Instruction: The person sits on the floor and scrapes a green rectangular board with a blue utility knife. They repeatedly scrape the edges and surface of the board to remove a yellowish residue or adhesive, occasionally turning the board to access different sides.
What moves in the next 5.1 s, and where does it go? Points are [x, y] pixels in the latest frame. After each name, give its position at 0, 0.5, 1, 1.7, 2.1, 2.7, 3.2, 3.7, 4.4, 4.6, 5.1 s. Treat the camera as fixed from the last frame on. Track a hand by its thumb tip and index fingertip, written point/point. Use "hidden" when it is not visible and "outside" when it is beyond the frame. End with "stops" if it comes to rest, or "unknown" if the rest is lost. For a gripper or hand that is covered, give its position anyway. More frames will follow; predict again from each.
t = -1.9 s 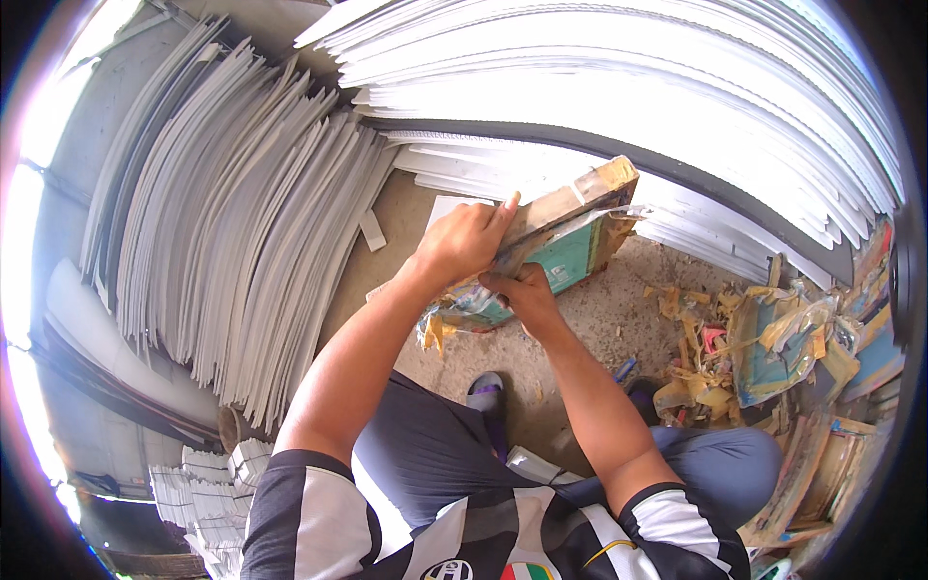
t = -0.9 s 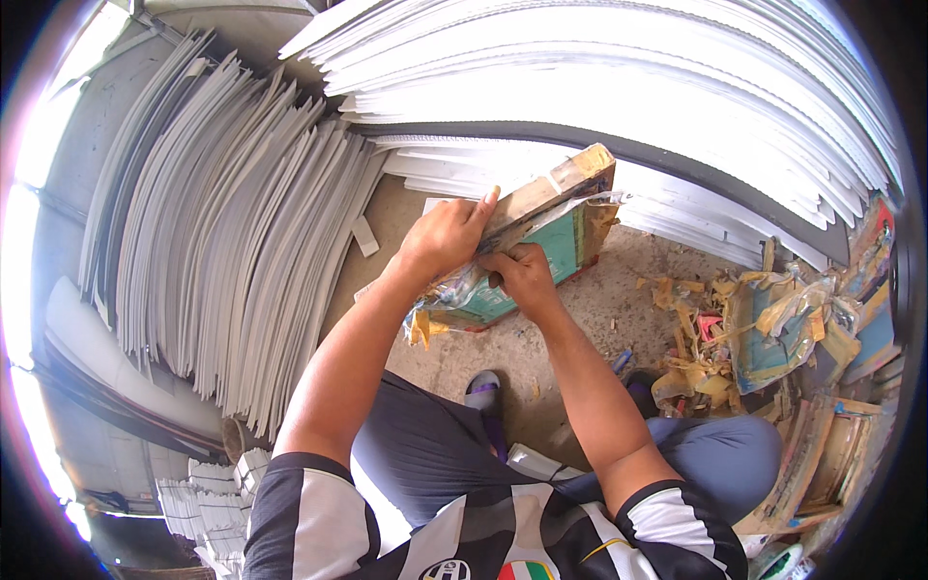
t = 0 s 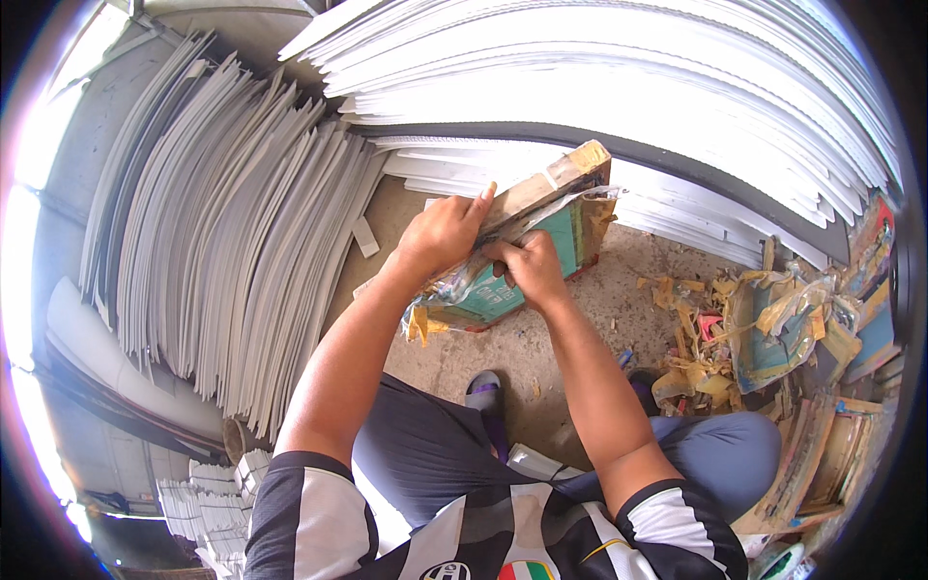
wooden frame with green screen: [505, 244] [503, 246] [504, 245] [501, 246] [503, 247] [492, 247] [491, 244] [493, 241] [492, 242] [490, 241] [479, 242]
blue utility knife: [626, 357] [626, 357] [626, 357] [626, 357] [626, 357] [626, 357] [626, 357] [618, 345] [609, 333] [607, 331] [453, 206]
left hand: [491, 195]/[472, 220] [499, 203]/[471, 225] [489, 195]/[478, 214] [491, 190]/[472, 212] [496, 176]/[473, 205] [495, 173]/[483, 194] [490, 175]/[490, 182] [493, 186]/[482, 169] [477, 170]/[476, 160] [475, 165]/[465, 162] [488, 186]/[440, 181]
right hand: [491, 248]/[487, 253] [484, 251]/[488, 262] [475, 252]/[477, 243] [479, 252]/[491, 267] [552, 237]/[560, 237] [499, 220]/[501, 215] [501, 208]/[502, 205] [579, 244]/[594, 241] [619, 356]/[625, 349] [608, 337]/[620, 323] [524, 191]/[525, 165]

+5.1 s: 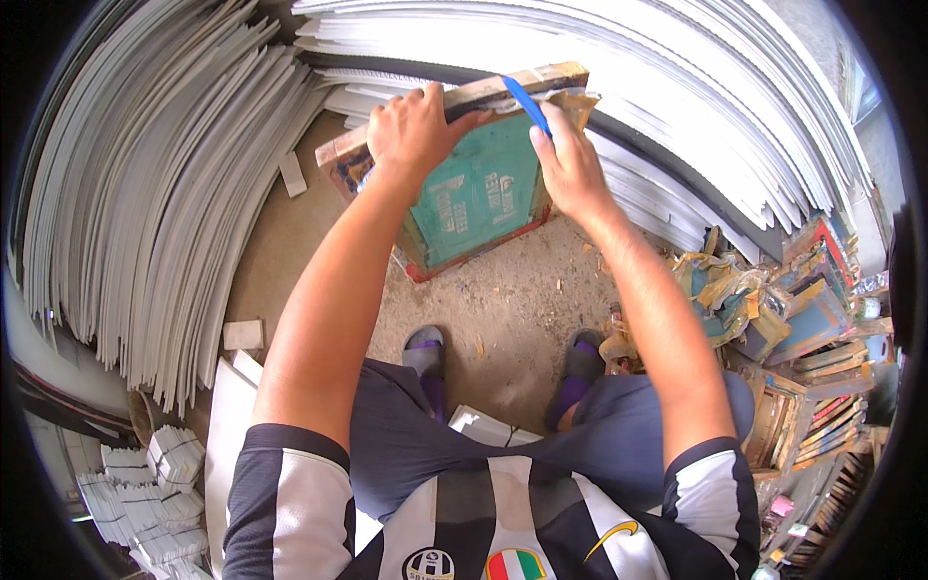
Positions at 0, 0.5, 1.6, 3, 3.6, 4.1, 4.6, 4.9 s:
blue utility knife: [528, 106] [494, 112] [497, 120] [499, 134] [481, 118] [467, 130] [521, 138] [529, 125]
left hand: [487, 118]/[428, 105] [479, 122]/[426, 110] [476, 124]/[432, 109] [458, 143]/[427, 106] [450, 163]/[440, 111] [452, 167]/[436, 121] [456, 135]/[441, 113] [461, 127]/[442, 122]
right hand: [535, 128]/[537, 105] [524, 122]/[506, 102] [524, 133]/[505, 111] [508, 142]/[512, 134] [492, 118]/[489, 112] [493, 116]/[492, 115] [498, 134]/[504, 141] [495, 114]/[485, 136]

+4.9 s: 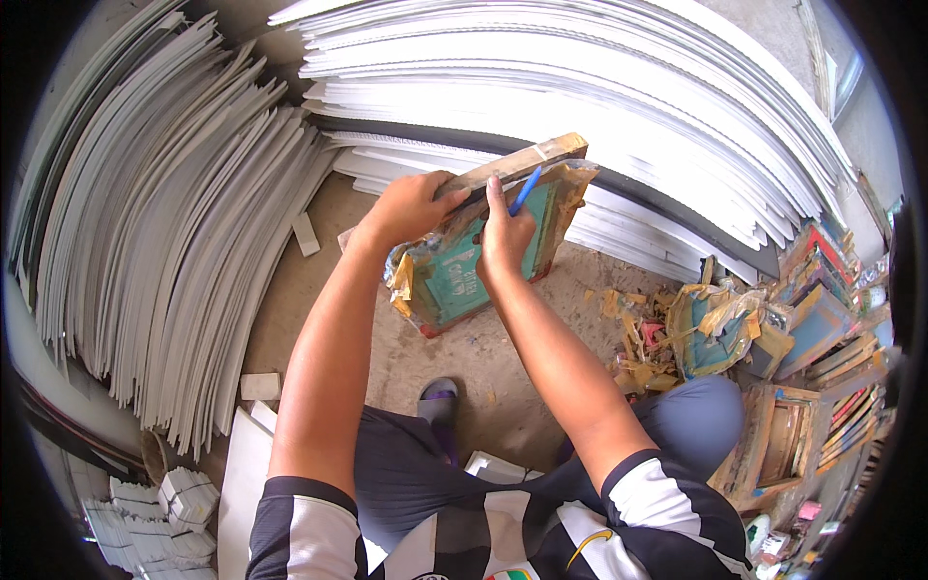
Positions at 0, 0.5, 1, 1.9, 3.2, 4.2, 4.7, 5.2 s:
wooden frame with green screen: [476, 244] [475, 244] [483, 240] [488, 241] [485, 228] [487, 234] [478, 224] [484, 223]
blue utility knife: [525, 191] [515, 217] [567, 216] [550, 316] stops
left hand: [466, 194]/[449, 188] [480, 207]/[439, 192] [481, 191]/[435, 195] [477, 200]/[435, 196] [497, 170]/[464, 188] [489, 169]/[467, 188] [470, 165]/[448, 187] [478, 164]/[455, 192]
right hand: [496, 179]/[488, 199] [494, 206]/[503, 204] [547, 216]/[546, 219] [555, 190]/[560, 182] [536, 216]/[551, 222] [512, 192]/[504, 217] [495, 193]/[489, 215] [515, 177]/[504, 210]

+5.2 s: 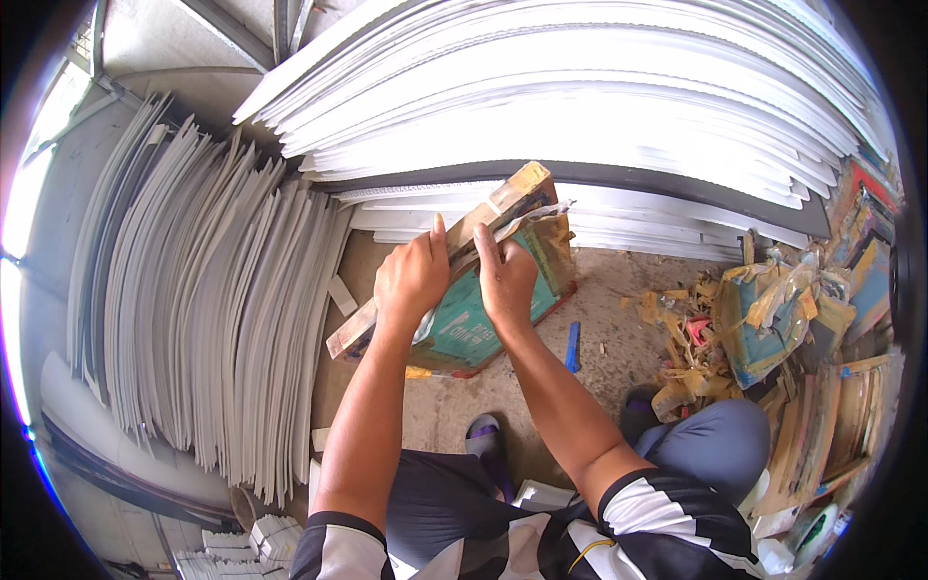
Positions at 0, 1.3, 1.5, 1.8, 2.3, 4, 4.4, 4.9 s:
right hand: [480, 228]/[483, 263] [504, 255]/[495, 268] [512, 270]/[512, 247] [489, 265]/[475, 253] [488, 269]/[475, 257] [475, 263]/[478, 290] [466, 249]/[466, 273] [474, 264]/[482, 283]

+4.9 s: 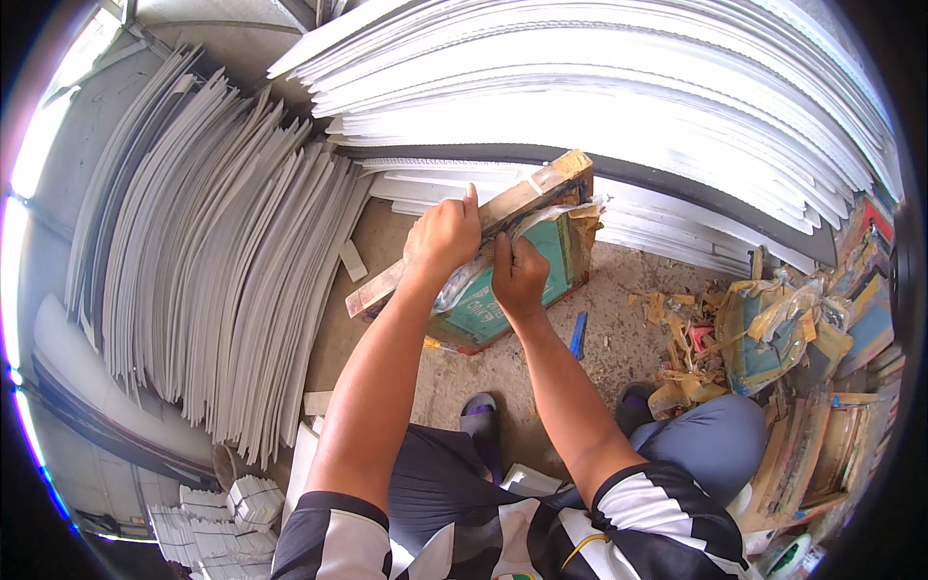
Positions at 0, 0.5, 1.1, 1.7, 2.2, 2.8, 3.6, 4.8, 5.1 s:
right hand: [499, 236]/[505, 256] [507, 215]/[508, 238] [512, 230]/[515, 247] [523, 213]/[524, 229] [525, 228]/[520, 234] [544, 219]/[557, 207] [552, 216]/[553, 217] [510, 226]/[515, 237] [516, 233]/[519, 244]

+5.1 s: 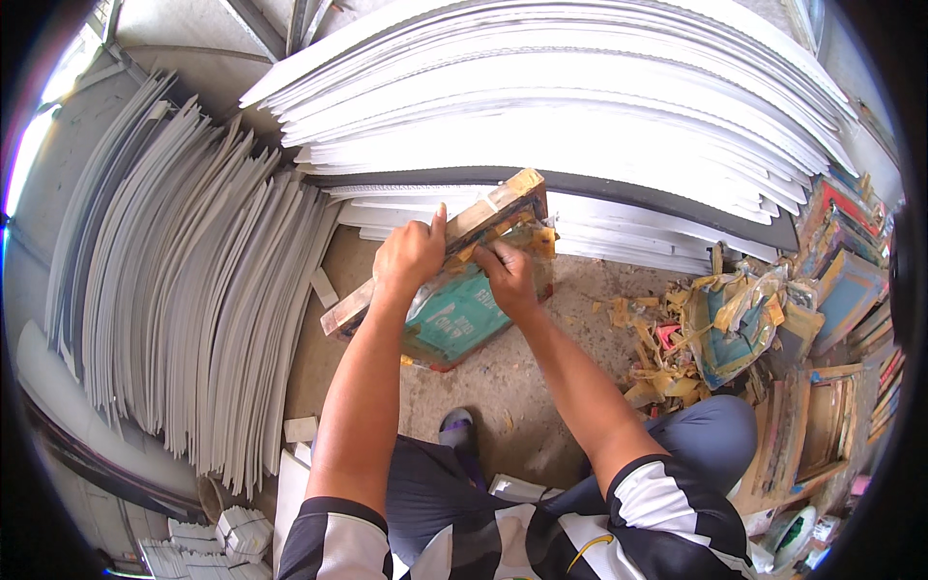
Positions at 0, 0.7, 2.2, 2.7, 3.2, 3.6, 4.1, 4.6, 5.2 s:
right hand: [476, 249]/[480, 260] [471, 234]/[492, 247] [507, 239]/[511, 234] [507, 246]/[512, 239] [450, 270]/[471, 264] [453, 270]/[473, 266] [433, 280]/[459, 270] [447, 290]/[454, 287] [459, 272]/[469, 263]

